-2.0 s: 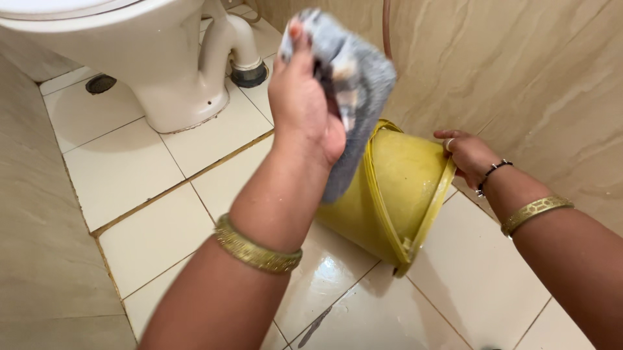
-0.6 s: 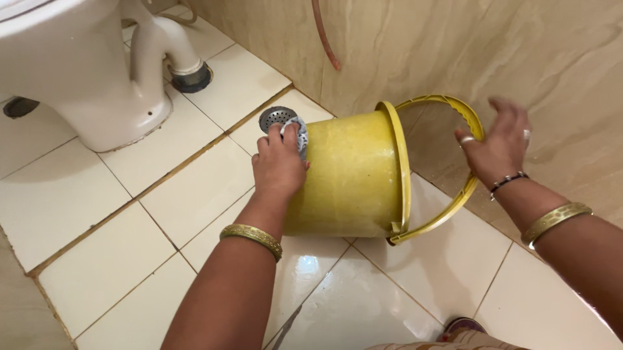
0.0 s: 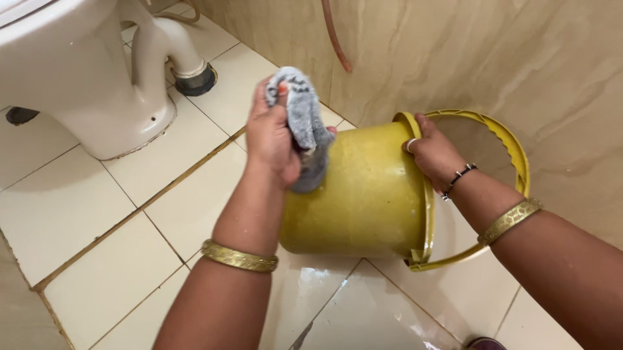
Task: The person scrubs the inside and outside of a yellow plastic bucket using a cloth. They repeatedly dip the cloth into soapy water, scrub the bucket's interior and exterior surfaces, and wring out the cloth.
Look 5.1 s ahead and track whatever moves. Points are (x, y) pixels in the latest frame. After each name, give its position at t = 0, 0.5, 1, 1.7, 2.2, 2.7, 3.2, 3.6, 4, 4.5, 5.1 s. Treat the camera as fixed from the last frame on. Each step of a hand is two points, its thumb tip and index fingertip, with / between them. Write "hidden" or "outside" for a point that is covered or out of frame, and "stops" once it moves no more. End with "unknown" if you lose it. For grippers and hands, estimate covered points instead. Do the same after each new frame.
yellow plastic bucket: (358, 192) (351, 189) (348, 193) (347, 192) (347, 196) (349, 195) (347, 195) (347, 198) stops
grey-blue cloth: (304, 126) (308, 170) (363, 141) (290, 144) (287, 148) (270, 154) (255, 160) (286, 152) (324, 143) (326, 145) (283, 143)
left hand: (288, 94)/(285, 79) (326, 136)/(319, 122) (362, 160)/(362, 145) (320, 154)/(310, 142) (318, 165)/(310, 165) (302, 165)/(295, 160) (287, 163)/(288, 156) (316, 161)/(313, 153) (349, 162)/(345, 150) (350, 154)/(347, 145) (305, 154)/(302, 149)
right hand: (405, 144)/(414, 116) (399, 137)/(410, 113) (398, 135)/(409, 113) (403, 143)/(415, 117) (405, 145)/(415, 119) (405, 145)/(415, 118) (403, 143)/(413, 116) (402, 143)/(411, 118) (405, 133)/(406, 121) (402, 132)/(405, 121) (399, 133)/(403, 121)

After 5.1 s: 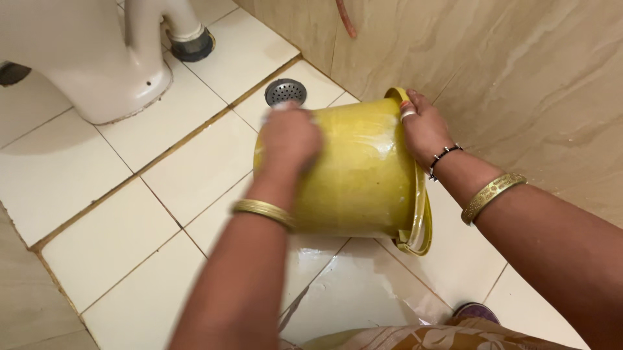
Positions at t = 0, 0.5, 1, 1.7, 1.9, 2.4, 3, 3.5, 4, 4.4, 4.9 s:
yellow plastic bucket: (343, 170) (338, 172) (339, 177) (334, 163) (332, 167) (335, 167) (343, 166) (332, 164) (343, 180) (345, 193) (346, 185)
grey-blue cloth: (284, 109) (295, 107) (316, 114) (378, 146) (371, 105) (297, 114) (295, 157) (305, 123) (302, 161) (384, 147) (346, 155)
left hand: (307, 121)/(304, 116) (324, 119)/(317, 115) (334, 122)/(325, 117) (391, 182)/(402, 173) (380, 132)/(384, 124) (311, 119)/(314, 122) (293, 123)/(295, 130) (334, 128)/(327, 125) (308, 125)/(304, 118) (389, 137)/(389, 131) (350, 124)/(340, 115)
right hand: (404, 104)/(409, 92) (399, 104)/(403, 92) (399, 105)/(402, 94) (397, 95)/(398, 87) (398, 91)/(398, 84) (396, 94)/(399, 86) (399, 91)/(403, 84) (391, 88)/(399, 83) (404, 163)/(400, 144) (405, 116)/(397, 117) (396, 106)/(399, 101)

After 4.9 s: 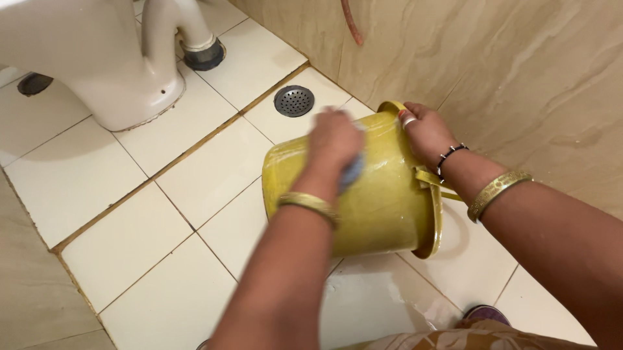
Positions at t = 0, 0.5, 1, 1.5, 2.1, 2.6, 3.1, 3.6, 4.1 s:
yellow plastic bucket: (352, 190) (353, 178) (351, 174) (350, 172) (345, 170) stops
grey-blue cloth: (352, 160) (328, 177) (261, 190) (325, 165) (337, 181) stops
left hand: (357, 130)/(347, 121) (320, 125)/(319, 123) (301, 131)/(301, 129) (369, 151)/(374, 145) (358, 133)/(356, 128) (366, 132)/(367, 124) (363, 132)/(368, 128) (358, 134)/(361, 123) (362, 138)/(365, 125)
right hand: (403, 113)/(405, 107) (406, 102)/(410, 96) (405, 99)/(407, 95) (406, 95)/(407, 94) (401, 97)/(404, 94) stops

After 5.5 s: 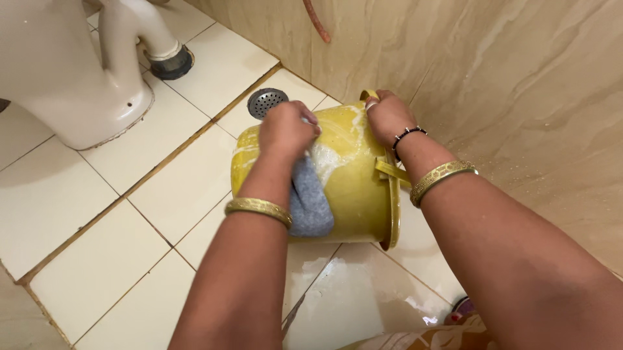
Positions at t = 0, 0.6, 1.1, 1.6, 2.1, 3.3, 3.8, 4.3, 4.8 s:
yellow plastic bucket: (323, 175) (323, 175) (322, 175) (322, 177) (319, 172) (308, 146) (305, 145) (301, 138) (304, 138)
grey-blue cloth: (309, 187) (310, 193) (300, 192) (300, 191) (315, 187) (306, 163) (276, 140) (253, 143) (267, 68)
left hand: (317, 132)/(313, 127) (321, 134)/(326, 129) (307, 134)/(306, 130) (314, 139)/(312, 132) (347, 149)/(346, 135) (282, 92)/(285, 83) (263, 84)/(267, 71) (257, 117)/(262, 107) (246, 26)/(239, 9)
right hand: (371, 98)/(379, 92) (372, 99)/(377, 95) (372, 98)/(375, 96) (372, 100)/(380, 95) (368, 95)/(370, 93) (352, 85)/(347, 77) (351, 82)/(354, 69) (355, 77)/(367, 61) (355, 78)/(366, 61)

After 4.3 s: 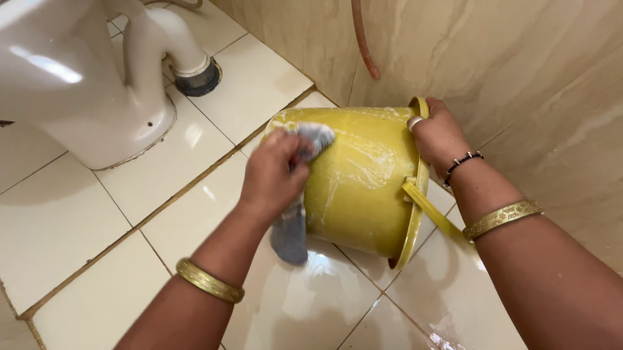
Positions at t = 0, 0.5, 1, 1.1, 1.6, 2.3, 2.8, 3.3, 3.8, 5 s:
yellow plastic bucket: (343, 179) (346, 180) (341, 183) (344, 184) (346, 185) (363, 190) (366, 192) (356, 196) (355, 192) (348, 190)
grey-blue cloth: (295, 194) (322, 118) (391, 151) (341, 144) (356, 149) (319, 143) (345, 115) (332, 150) (311, 157) (296, 145)
left hand: (302, 164)/(308, 155) (303, 70)/(298, 52) (397, 169)/(386, 132) (351, 158)/(346, 125) (373, 174)/(366, 132) (295, 121)/(300, 109) (345, 122)/(335, 111) (319, 164)/(323, 126) (316, 161)/(314, 150) (301, 137)/(293, 126)
right hand: (413, 119)/(426, 100) (413, 120)/(425, 100) (414, 124)/(413, 108) (414, 123)/(415, 107) (426, 123)/(447, 97) (425, 181)/(422, 163) (424, 122)/(419, 122) (415, 124)/(409, 129) (415, 119)/(413, 114) (407, 115)/(408, 108)

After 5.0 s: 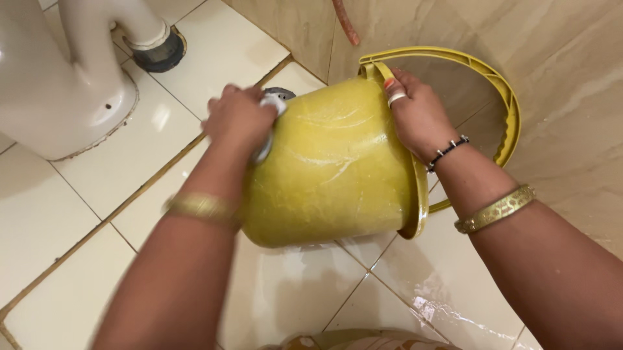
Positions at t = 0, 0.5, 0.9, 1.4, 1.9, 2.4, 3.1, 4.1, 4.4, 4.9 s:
yellow plastic bucket: (329, 165) (327, 167) (325, 162) (322, 162) (319, 164) (319, 163) (323, 165) (321, 163) (315, 163) (314, 165)
grey-blue cloth: (269, 119) (267, 126) (310, 128) (305, 130) (321, 134) (322, 138) (272, 108) (278, 117) (342, 88) (349, 107)
left hand: (273, 110)/(264, 97) (275, 118)/(270, 106) (315, 144)/(316, 129) (310, 147)/(315, 126) (319, 150)/(323, 133) (316, 163)/(325, 144) (274, 100)/(269, 91) (284, 123)/(284, 110) (376, 105)/(376, 94) (389, 130)/(386, 113)
right hand: (390, 79)/(391, 71) (391, 83)/(395, 72) (390, 81)/(390, 70) (388, 81)/(391, 68) (386, 83)/(390, 68) (383, 82)/(388, 65) (384, 81)/(387, 67) (381, 82)/(385, 69) (384, 78)/(380, 70) (388, 78)/(378, 72)

